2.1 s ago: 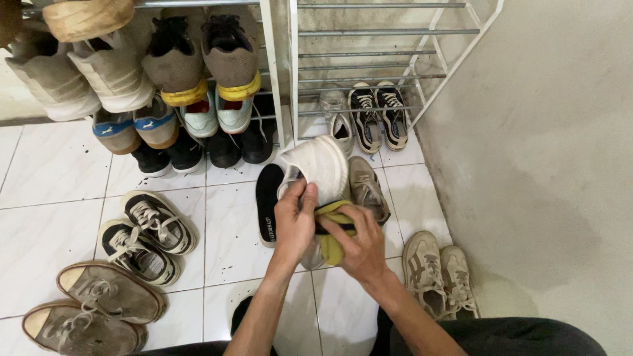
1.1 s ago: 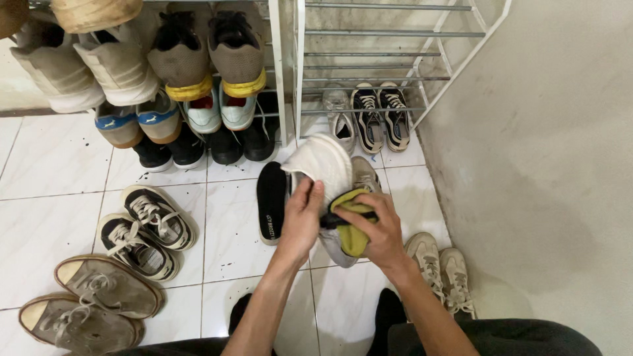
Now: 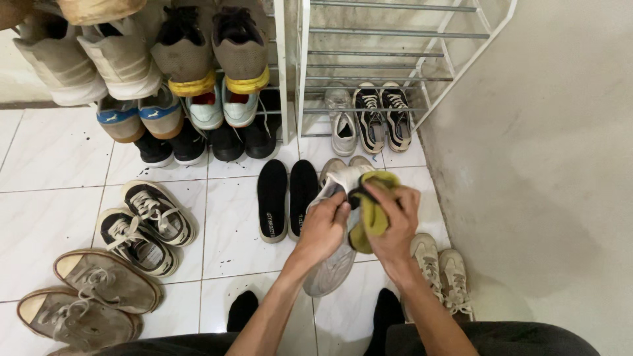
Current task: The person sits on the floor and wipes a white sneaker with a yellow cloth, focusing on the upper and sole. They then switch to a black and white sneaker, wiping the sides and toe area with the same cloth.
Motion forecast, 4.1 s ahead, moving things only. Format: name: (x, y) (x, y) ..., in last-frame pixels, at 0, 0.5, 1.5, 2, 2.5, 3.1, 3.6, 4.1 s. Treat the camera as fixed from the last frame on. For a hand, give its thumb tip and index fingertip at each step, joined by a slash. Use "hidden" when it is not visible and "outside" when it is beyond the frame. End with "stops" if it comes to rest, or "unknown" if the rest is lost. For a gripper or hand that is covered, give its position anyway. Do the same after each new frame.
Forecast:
white sneaker: (334, 227) (306, 247) (325, 207) (329, 233) (292, 186) (330, 203) (301, 189) (323, 183)
yellow cloth with black trim: (371, 210) (355, 210) (340, 223) (373, 196) (333, 230) (353, 205) (366, 216) (390, 205)
left hand: (346, 205)/(346, 205) (346, 227)/(348, 224) (311, 190)/(316, 188) (343, 208)/(341, 209) (272, 181)/(279, 173) (329, 202)/(332, 194) (269, 181)/(277, 174) (296, 178)/(292, 167)
right hand: (363, 203)/(369, 184) (349, 215)/(345, 190) (342, 229)/(333, 199) (370, 198)/(376, 170) (334, 236)/(331, 208) (347, 215)/(348, 187) (351, 213)/(371, 187) (379, 199)/(399, 180)

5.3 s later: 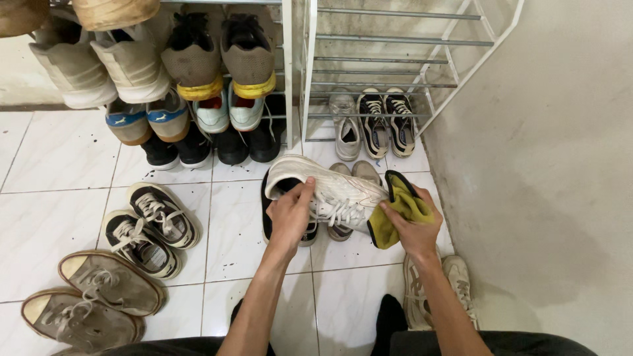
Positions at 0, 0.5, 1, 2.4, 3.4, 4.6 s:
white sneaker: (328, 194) (336, 189) (341, 189) stops
yellow cloth with black trim: (399, 210) (409, 206) (412, 207) stops
left hand: (312, 180)/(317, 198) (330, 201)/(332, 192) (323, 197)/(308, 198) (309, 187)/(308, 178) (308, 184)/(307, 182) (321, 210)/(322, 197)
right hand: (383, 204)/(403, 185) (393, 198)/(408, 187) (395, 200)/(409, 188) (400, 201)/(415, 189) stops

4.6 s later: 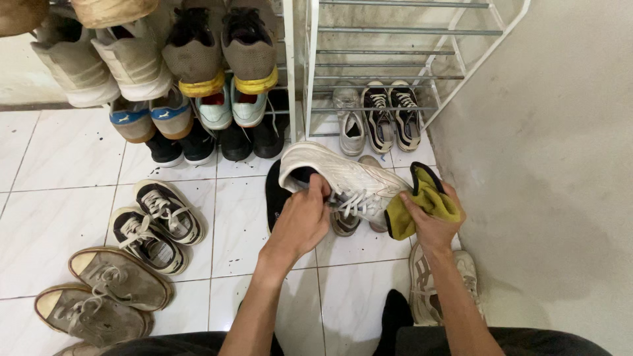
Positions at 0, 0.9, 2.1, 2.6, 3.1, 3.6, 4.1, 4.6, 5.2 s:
white sneaker: (346, 182) (347, 179) (344, 179) (348, 179) (344, 181) (337, 190) (329, 192) (335, 186) (339, 177)
yellow cloth with black trim: (421, 202) (425, 201) (425, 201) (427, 199) (423, 202) (411, 202) (375, 201) (392, 188) (408, 184)
left hand: (324, 206)/(325, 193) (354, 218)/(345, 197) (320, 189)/(316, 165) (336, 199)/(335, 190) (346, 200)/(342, 191) (333, 183)/(330, 207) (333, 186)/(341, 211) (337, 188)/(343, 208) (329, 183)/(345, 195)
right hand: (403, 194)/(425, 182) (409, 194)/(434, 181) (408, 193)/(432, 182) (409, 190)/(432, 181) (405, 193)/(424, 184) (396, 194)/(417, 177) (370, 205)/(364, 181) (383, 195)/(383, 174) (396, 188)/(398, 176)

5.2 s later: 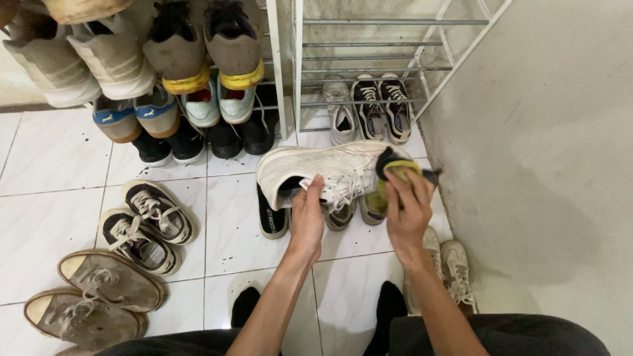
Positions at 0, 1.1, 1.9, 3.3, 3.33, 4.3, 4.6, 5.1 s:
white sneaker: (328, 173) (327, 189) (309, 197) (317, 184) (316, 186) (330, 188) (305, 168) (265, 160)
yellow cloth with black trim: (398, 178) (350, 223) (375, 209) (343, 246) (342, 246) (350, 231) (338, 212) (323, 201)
left hand: (319, 180)/(335, 191) (323, 198)/(316, 212) (284, 170)/(294, 176) (294, 185)/(298, 184) (296, 187)/(298, 186) (339, 207)/(309, 184) (337, 197)/(302, 181) (315, 202)/(300, 190)
right hand: (386, 183)/(387, 170) (337, 226)/(340, 199) (360, 198)/(375, 175) (331, 242)/(333, 223) (328, 245)/(333, 220) (338, 216)/(358, 184) (320, 206)/(340, 175) (300, 209)/(321, 169)

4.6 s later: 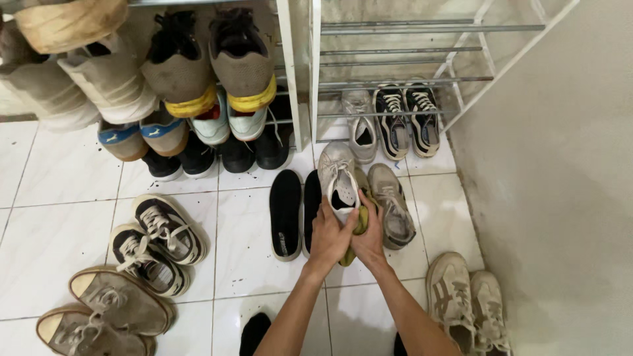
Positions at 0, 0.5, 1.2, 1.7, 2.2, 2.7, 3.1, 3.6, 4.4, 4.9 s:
white sneaker: (339, 182) (305, 173) (254, 157) (234, 156) (263, 139) stops
yellow cloth with black trim: (357, 227) (343, 216) (318, 219) (316, 208) (308, 195) (301, 196) (294, 207) (298, 207) (255, 224) (260, 230)
black and white sneaker: (170, 229) (170, 229) (170, 229) (170, 229) (170, 229) (170, 229) (170, 229) (170, 229) (156, 195) (159, 231)
left hand: (357, 213)/(323, 196) (336, 217)/(322, 204) (300, 203)/(294, 191) (287, 201)/(275, 194) (299, 198)/(281, 181) (293, 196)/(290, 189) (288, 196)/(283, 189) (253, 214)/(250, 203) (233, 233)/(227, 224) (230, 261)/(223, 259)
right hand: (340, 221)/(360, 191) (321, 222)/(343, 185) (309, 215)/(311, 186) (305, 200)/(314, 179) (306, 193)/(317, 173) (303, 200)/(305, 183) (290, 213)/(293, 191) (293, 210)/(295, 200) (251, 225)/(254, 216) (255, 230)/(259, 219)

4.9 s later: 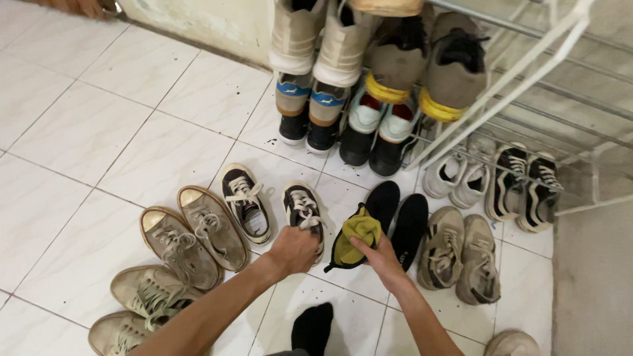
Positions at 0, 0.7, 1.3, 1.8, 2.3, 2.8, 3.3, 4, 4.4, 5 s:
yellow cloth with black trim: (356, 238) (431, 228) (465, 260) (592, 290) (548, 304) (535, 319) (549, 343) (597, 353) outside (519, 347)
black and white sneaker: (304, 218) (443, 227) (572, 313) outside outside outside outside outside outside outside
left hand: (311, 253)/(305, 247) (373, 271)/(378, 265) (446, 306)/(420, 255) (470, 324)/(448, 274) (451, 318)/(428, 302) (458, 316)/(431, 305) (471, 314)/(451, 308) (488, 326)/(465, 320) (478, 313)/(465, 323) (464, 308)/(462, 322)
right hand: (353, 237)/(356, 225) (412, 223)/(411, 215) (437, 262)/(444, 245) (586, 296)/(599, 276) (528, 317)/(551, 301) (523, 322)/(545, 309) (510, 350)/(540, 351) (576, 345)/(598, 342) outside/(529, 351) (502, 339)/(526, 336)

